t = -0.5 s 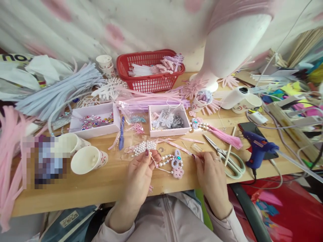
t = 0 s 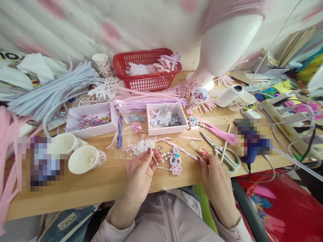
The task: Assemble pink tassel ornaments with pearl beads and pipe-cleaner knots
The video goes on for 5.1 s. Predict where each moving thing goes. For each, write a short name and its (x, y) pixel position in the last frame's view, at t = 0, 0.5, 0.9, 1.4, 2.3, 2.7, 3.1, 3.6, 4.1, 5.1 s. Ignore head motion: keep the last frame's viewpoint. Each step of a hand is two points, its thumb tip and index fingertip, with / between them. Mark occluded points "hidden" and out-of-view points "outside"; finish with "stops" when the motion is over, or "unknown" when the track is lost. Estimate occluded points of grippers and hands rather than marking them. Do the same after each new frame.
thin wire beading needle: hidden hidden hidden hidden (215, 154) (196, 140) (187, 156) (178, 158) (178, 159) (178, 163)
left hand: (154, 150)/(155, 153) (153, 153)/(154, 154) (156, 155)/(157, 155) (158, 156)/(158, 156) (159, 156)/(158, 157) (161, 157)/(160, 160) (165, 155)/(165, 163) (166, 155)/(167, 170) (167, 154)/(168, 169) (168, 158)/(166, 174)
right hand: (200, 159)/(200, 163) (199, 163)/(201, 167) (199, 161)/(199, 165) (201, 162)/(202, 169) (215, 162)/(212, 160) (198, 149)/(192, 152) (188, 156)/(189, 159) (182, 157)/(183, 159) (183, 156)/(184, 158) (182, 159)/(186, 161)

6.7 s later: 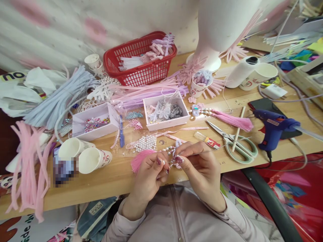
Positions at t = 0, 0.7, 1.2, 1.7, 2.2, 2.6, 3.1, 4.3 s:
pink tassel ornament with pearls and knots: (171, 152) (170, 151) (171, 154) (167, 156) (165, 167) (156, 185) (148, 178) (151, 171)
thin wire beading needle: (174, 161) (175, 154) (206, 139) hidden hidden hidden hidden hidden
left hand: (161, 156)/(162, 172) (171, 159)/(174, 162) (163, 149)/(167, 161) (152, 142)/(155, 151) (150, 141)/(154, 152) (147, 128)/(146, 146) (186, 136)/(177, 147) (148, 104)/(141, 119)
right hand: (177, 156)/(182, 159) (177, 151)/(179, 155) (193, 140)/(196, 144) (229, 133)/(219, 132) (218, 139)/(223, 106) (160, 158)/(156, 152) (161, 157)/(161, 154) unknown

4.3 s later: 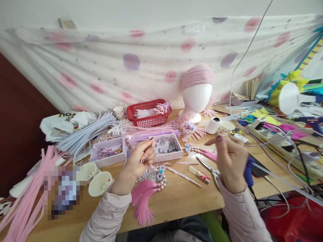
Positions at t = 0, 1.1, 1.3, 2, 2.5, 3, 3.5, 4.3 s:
pink tassel ornament with pearls and knots: (155, 186) (152, 182) (154, 189) (158, 198) (160, 193) (160, 196) (161, 200) (161, 196)
left hand: (155, 139)/(151, 147) (131, 137)/(130, 143) (134, 142)/(133, 149) (146, 137)/(148, 147) (146, 134)/(146, 142) (152, 126)/(154, 135) (161, 122)/(161, 132) (159, 122)/(158, 130)

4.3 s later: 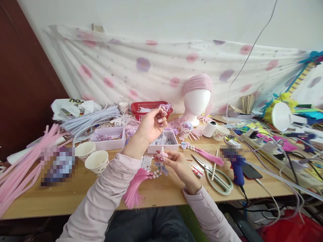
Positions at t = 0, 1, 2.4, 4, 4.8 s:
pink tassel ornament with pearls and knots: (155, 173) (154, 168) (157, 168) (156, 169) (155, 165)
left hand: (161, 109)/(160, 111) (161, 103)/(159, 104) (171, 105)/(170, 107) (167, 111)/(165, 111) (160, 103)/(155, 102)
right hand: (160, 158)/(157, 156) (169, 161)/(165, 152) (165, 145)/(163, 147) (155, 158)/(155, 156) (185, 148)/(180, 157)

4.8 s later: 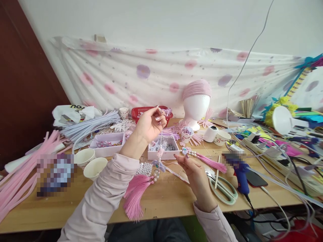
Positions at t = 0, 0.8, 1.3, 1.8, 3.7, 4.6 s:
pink tassel ornament with pearls and knots: (155, 173) (154, 174) (159, 171) (159, 174) (153, 186) (157, 171)
left hand: (160, 110)/(155, 109) (162, 102)/(158, 102) (157, 97)/(154, 97) (156, 103)/(153, 104) (182, 156)/(182, 164) (164, 168)/(158, 177)
right hand: (186, 155)/(181, 164) (155, 165)/(156, 154) (161, 169)/(159, 154) (164, 163)/(165, 168) (200, 171)/(190, 162) (167, 173)/(167, 176)

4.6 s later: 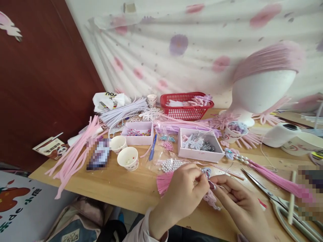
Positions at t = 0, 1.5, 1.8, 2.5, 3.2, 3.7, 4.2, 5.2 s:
pink tassel ornament with pearls and knots: (194, 177) (199, 177) (200, 177) (201, 176) (197, 169) (199, 170) (200, 171) (197, 173)
small pink bead: hidden hidden hidden (161, 131) (199, 175) (200, 180) (203, 182) hidden
left hand: (205, 176)/(197, 188) (167, 147)/(166, 143) (166, 144)/(164, 144) (163, 136)/(164, 134) (198, 172)/(196, 174) (202, 175)/(199, 176) (203, 177)/(200, 178) (193, 176)/(177, 171)
right hand: (210, 185)/(206, 186) (236, 178)/(220, 179) (231, 178)/(220, 181) (226, 178)/(214, 182) (200, 183)/(195, 188) (202, 186)/(197, 189) (203, 189)/(197, 189) (213, 198)/(205, 189)

